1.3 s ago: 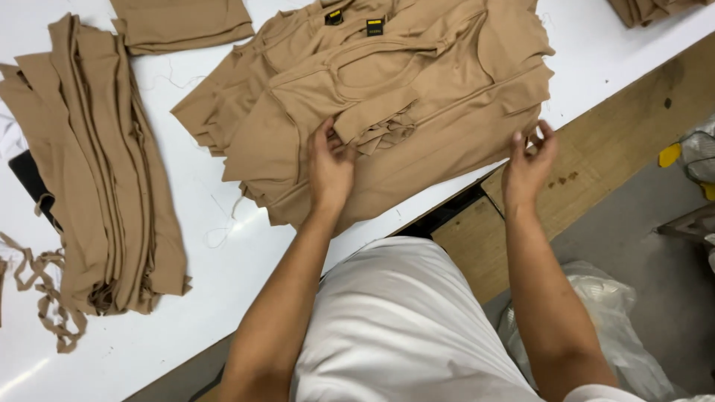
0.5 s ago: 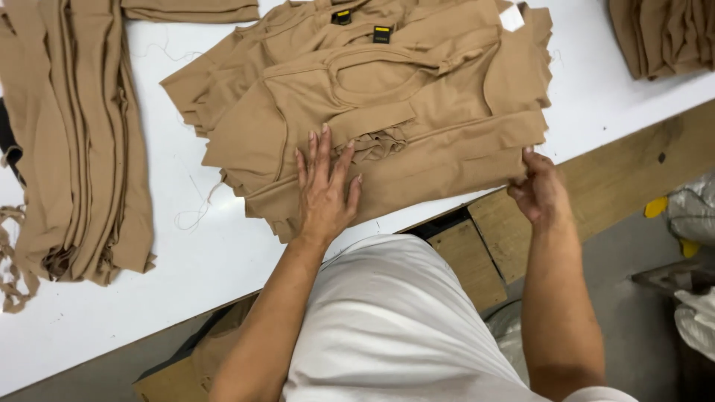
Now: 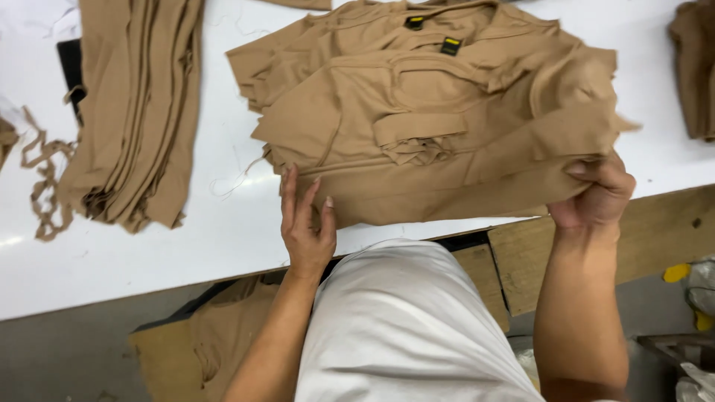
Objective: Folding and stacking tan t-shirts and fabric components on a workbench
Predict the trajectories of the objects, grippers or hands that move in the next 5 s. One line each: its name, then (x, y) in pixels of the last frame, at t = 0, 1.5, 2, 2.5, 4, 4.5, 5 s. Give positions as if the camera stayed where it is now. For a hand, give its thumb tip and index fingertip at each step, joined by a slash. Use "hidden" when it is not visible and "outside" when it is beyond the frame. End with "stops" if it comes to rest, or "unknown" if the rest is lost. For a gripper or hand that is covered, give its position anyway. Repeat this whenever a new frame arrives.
tan t-shirt: (447, 145) (493, 187) outside hidden hidden hidden hidden
tan t-shirt: (335, 40) (335, 40) (335, 40) (335, 40) (437, 124) (466, 92) (420, 146)
left hand: (328, 199)/(324, 181) (278, 193)/(275, 183) (382, 190)/(375, 167) (404, 187)/(392, 161) (122, 52)/(150, 97) (227, 141)/(222, 155) (291, 197)/(287, 200)
right hand: (567, 166)/(584, 140) (499, 241)/(481, 229) outside outside unknown

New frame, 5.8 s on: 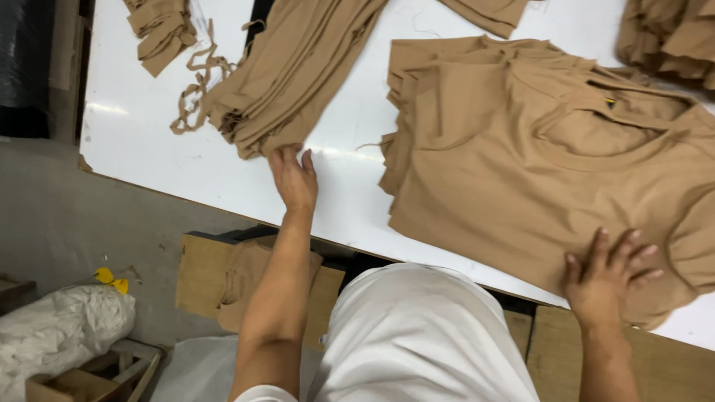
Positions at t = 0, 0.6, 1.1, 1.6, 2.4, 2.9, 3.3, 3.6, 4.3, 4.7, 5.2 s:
bundle of curved tan strips: (290, 67) (292, 59) (263, 51) (223, 49) (246, 76) (229, 56) stops
long tan fabric band: hidden hidden hidden hidden hidden (312, 62) (312, 62) (298, 79) (338, 183) (530, 248) (549, 221)
left hand: (308, 153)/(303, 152) (271, 132)/(265, 131) (205, 102)/(210, 101) (126, 82)/(166, 90) (317, 49)/(327, 31) (302, 71)/(294, 74) (278, 125)/(270, 130) (253, 109)/(247, 118) (346, 109)/(361, 32) (415, 223)/(439, 182) (425, 180)/(416, 166)
right hand: (563, 260)/(599, 230) (470, 281)/(502, 270) (457, 261)/(486, 249) (457, 262)/(489, 252) (438, 238)/(477, 214) (427, 242)/(477, 216) (426, 241)/(476, 214) (425, 241)/(475, 212) (448, 222)/(356, 225) outside outside

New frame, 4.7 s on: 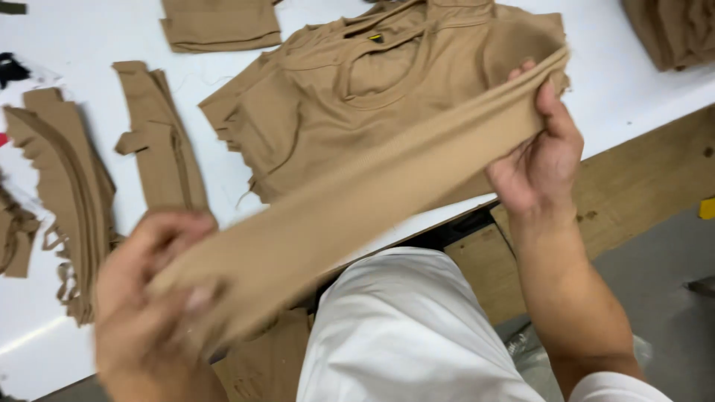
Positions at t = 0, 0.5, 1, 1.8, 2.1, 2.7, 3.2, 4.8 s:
bundle of curved tan strips: (67, 195) (67, 195) (67, 195) (67, 195) (67, 195) (96, 179) (62, 209) (62, 209)
smartphone: (32, 164) (32, 164) (32, 164) (32, 164) (32, 164) (32, 164) (44, 141) (114, 148)
long tan fabric band: (369, 190) (417, 145) (419, 155) (367, 174) stops
left hand: (228, 248)/(228, 201) (298, 188)/(285, 183) (290, 190)/(273, 184) (109, 247)/(63, 256) (96, 152)/outside (51, 141)/(27, 129) (102, 152)/(56, 130) (12, 260)/(9, 266)
right hand: (533, 95)/(515, 75) (554, 83)/(549, 88) (537, 97)/(556, 80) (350, 171)/(348, 154) (210, 259)/(202, 248) (170, 252)/(168, 240) (176, 263)/(163, 233) (194, 270)/(181, 236)

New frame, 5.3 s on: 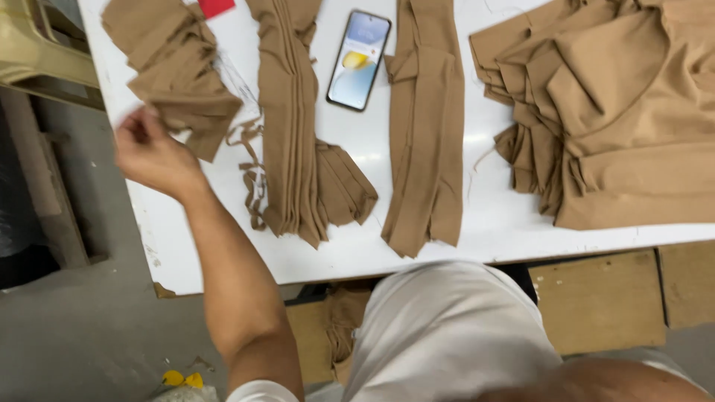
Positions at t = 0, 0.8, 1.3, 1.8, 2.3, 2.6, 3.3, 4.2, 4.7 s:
tan t-shirt: (642, 117) (642, 117) (642, 117) (690, 109) (713, 118) outside (619, 143) (626, 136) (622, 154)
long tan fabric band: (648, 170) (648, 170) (648, 170) (648, 170) (648, 170) outside hidden hidden hidden
short tan fabric cuff: (190, 109) (631, 115) outside outside outside outside hidden hidden hidden
left hand: (149, 109)/(149, 114) (606, 103)/(599, 97) (711, 132)/(690, 118) (639, 175)/(645, 169) (654, 189)/(658, 175) (640, 194)/(642, 185) (591, 207)/(556, 197) (595, 208)/(566, 211) (616, 207)/(565, 209)

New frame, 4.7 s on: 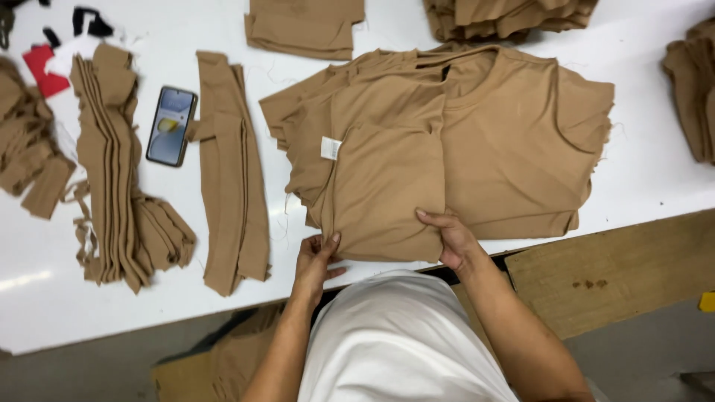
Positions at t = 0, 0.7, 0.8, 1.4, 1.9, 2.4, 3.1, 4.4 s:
tan t-shirt: (385, 190) (439, 253) (463, 249) outside outside hidden hidden hidden
tan t-shirt: (503, 145) (503, 145) (503, 145) (503, 145) (503, 145) (503, 145) (479, 164) (447, 181)
long tan fabric band: hidden hidden hidden hidden hidden (251, 170) (251, 170) (222, 189)
left hand: (340, 235)/(327, 239) (369, 269)/(383, 236) (389, 257)/(399, 229) outside (553, 126)/(544, 113) (359, 209)/(335, 203) (326, 248)/(320, 257) (213, 254)/(208, 252)
right hand: (417, 213)/(414, 201) (494, 303)/(480, 265) (533, 293)/(517, 259) outside outside (541, 187)/(570, 162) (578, 233)/(583, 232) (441, 254)/(439, 250)

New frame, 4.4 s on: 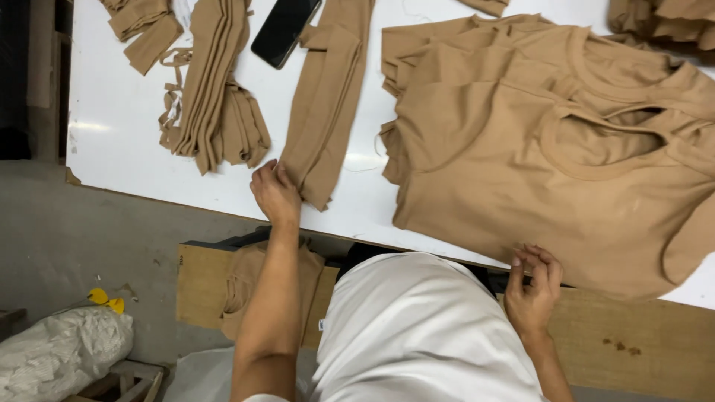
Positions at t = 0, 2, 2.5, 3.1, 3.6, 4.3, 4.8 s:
long tan fabric band: (318, 106) hidden (468, 307) (558, 214) (559, 200) (580, 204) (549, 195)
right hand: (518, 257)/(519, 253) (270, 176)/(245, 186) (593, 224)/(499, 199) (692, 246)/(649, 244) outside outside (658, 211)/(692, 190)

